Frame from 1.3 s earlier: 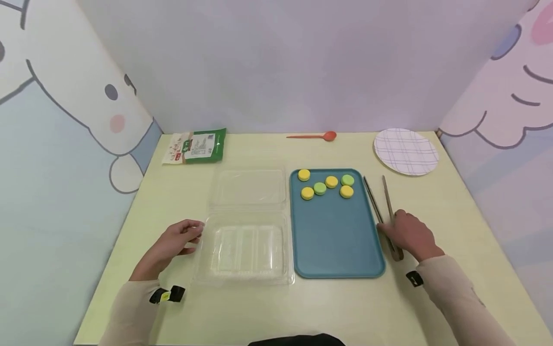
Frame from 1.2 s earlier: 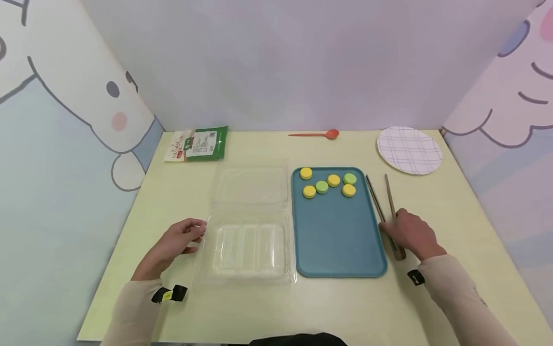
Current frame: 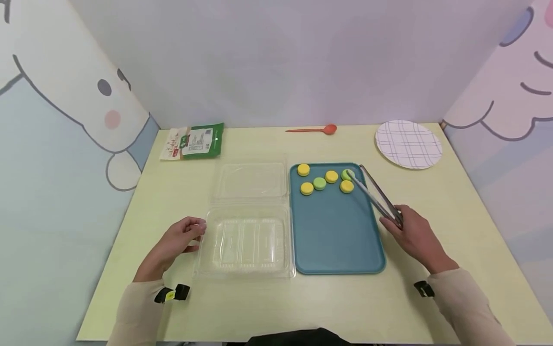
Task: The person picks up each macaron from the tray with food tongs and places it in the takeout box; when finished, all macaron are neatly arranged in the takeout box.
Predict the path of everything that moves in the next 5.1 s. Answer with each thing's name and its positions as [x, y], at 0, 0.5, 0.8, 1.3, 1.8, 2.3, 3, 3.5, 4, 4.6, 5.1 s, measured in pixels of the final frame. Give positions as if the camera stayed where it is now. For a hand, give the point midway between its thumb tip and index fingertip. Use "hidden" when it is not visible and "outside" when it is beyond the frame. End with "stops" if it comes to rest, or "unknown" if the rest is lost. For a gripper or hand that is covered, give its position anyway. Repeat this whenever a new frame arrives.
metal food tongs: [380, 199] [375, 208] [376, 211] [375, 210] [367, 209] [347, 212] [312, 223] [301, 223] [297, 223] [297, 224] [303, 219]
yellow macaron: [347, 186] [347, 186] [347, 186] [345, 187] [335, 187] [309, 192] [272, 214] [266, 219] stops
right hand: [391, 217] [389, 226] [390, 228] [390, 230] [387, 230] [369, 232] [337, 237] [319, 236] [314, 235] [318, 237] [323, 231]

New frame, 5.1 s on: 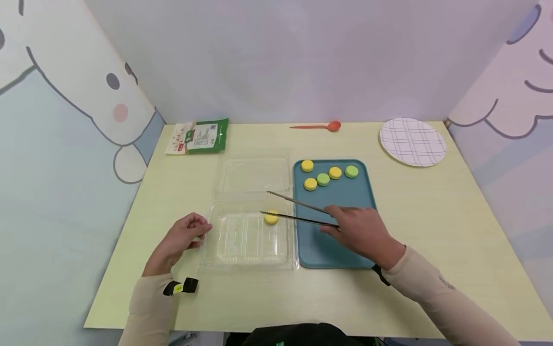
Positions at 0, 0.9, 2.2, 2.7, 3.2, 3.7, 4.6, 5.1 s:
metal food tongs: [307, 213] [343, 201] [362, 196] [363, 195] [363, 195] [364, 192] [354, 192] [344, 201]
yellow macaron: [335, 173] [335, 173] [335, 173] [335, 173] [335, 173] [337, 170] [320, 171] [305, 182]
right hand: [327, 226] [361, 216] [381, 213] [382, 213] [381, 213] [383, 210] [375, 209] [364, 216]

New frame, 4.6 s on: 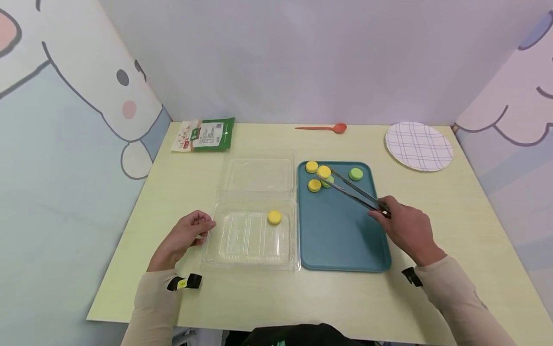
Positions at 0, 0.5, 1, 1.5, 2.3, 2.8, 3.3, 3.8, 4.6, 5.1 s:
metal food tongs: [359, 194] [348, 203] [331, 217] [316, 227] [304, 227] [308, 222] [317, 206] [336, 196] [361, 196] [361, 197]
yellow macaron: [324, 172] [309, 183] [287, 210] [276, 236] [274, 242] stops
right hand: [379, 213] [368, 219] [356, 225] [337, 226] [320, 217] [325, 212] [338, 206] [360, 206] [380, 210] [384, 212]

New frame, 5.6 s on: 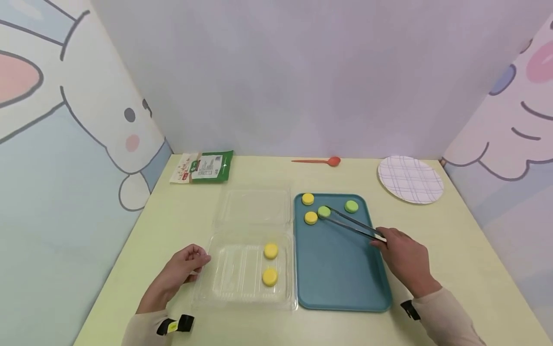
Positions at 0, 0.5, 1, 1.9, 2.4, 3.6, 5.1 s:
metal food tongs: [356, 226] [355, 226] [355, 225] [345, 221] [328, 223] [291, 247] [282, 249]
green macaron: [324, 211] [324, 213] [324, 211] [310, 206] [292, 210] [253, 243] [251, 251]
right hand: [378, 241] [376, 242] [377, 240] [362, 234] [348, 236] [306, 256] [296, 255]

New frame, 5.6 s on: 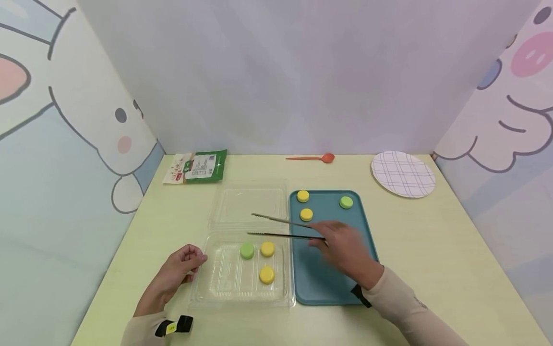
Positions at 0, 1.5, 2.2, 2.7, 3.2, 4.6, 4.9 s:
metal food tongs: [292, 230] [336, 224] [337, 226] [338, 226] [337, 222] [305, 239] [298, 247]
yellow macaron: [307, 214] [307, 214] [306, 213] [307, 213] [304, 209] [267, 234] [260, 246]
right hand: [309, 239] [353, 236] [356, 238] [357, 238] [356, 235] [325, 248] [320, 254]

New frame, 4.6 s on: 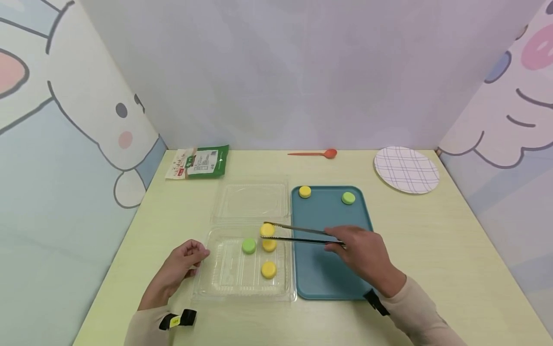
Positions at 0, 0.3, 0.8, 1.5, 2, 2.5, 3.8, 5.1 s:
metal food tongs: [306, 235] [299, 244] [291, 257] [282, 262] [281, 258] [280, 255] [328, 220] [369, 209]
yellow macaron: [268, 231] [261, 243] [254, 262] [248, 272] stops
right hand: [327, 245] [321, 251] [309, 262] [299, 267] [298, 261] [298, 259] [345, 230] [387, 223]

